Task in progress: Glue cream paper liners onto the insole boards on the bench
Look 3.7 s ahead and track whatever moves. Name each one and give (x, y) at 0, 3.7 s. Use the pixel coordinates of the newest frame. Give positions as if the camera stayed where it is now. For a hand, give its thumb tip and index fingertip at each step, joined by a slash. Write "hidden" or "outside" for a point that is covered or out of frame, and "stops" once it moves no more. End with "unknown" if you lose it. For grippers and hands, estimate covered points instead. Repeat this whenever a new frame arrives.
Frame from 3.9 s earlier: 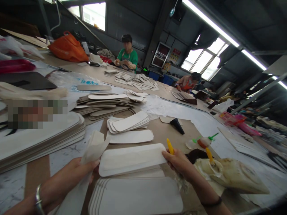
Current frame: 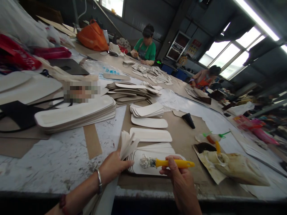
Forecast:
yellow-handled glue brush: (167, 163) (161, 158)
bunch of cream paper liners: (117, 164) (93, 195)
left hand: (133, 161)/(132, 157) (123, 187)/(127, 199)
right hand: (168, 158)/(166, 158) (153, 161)/(157, 166)

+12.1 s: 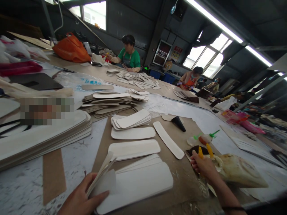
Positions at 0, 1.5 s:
yellow-handled glue brush: (201, 162) (142, 184)
right hand: (188, 150)/(192, 157) (136, 179)/(139, 180)

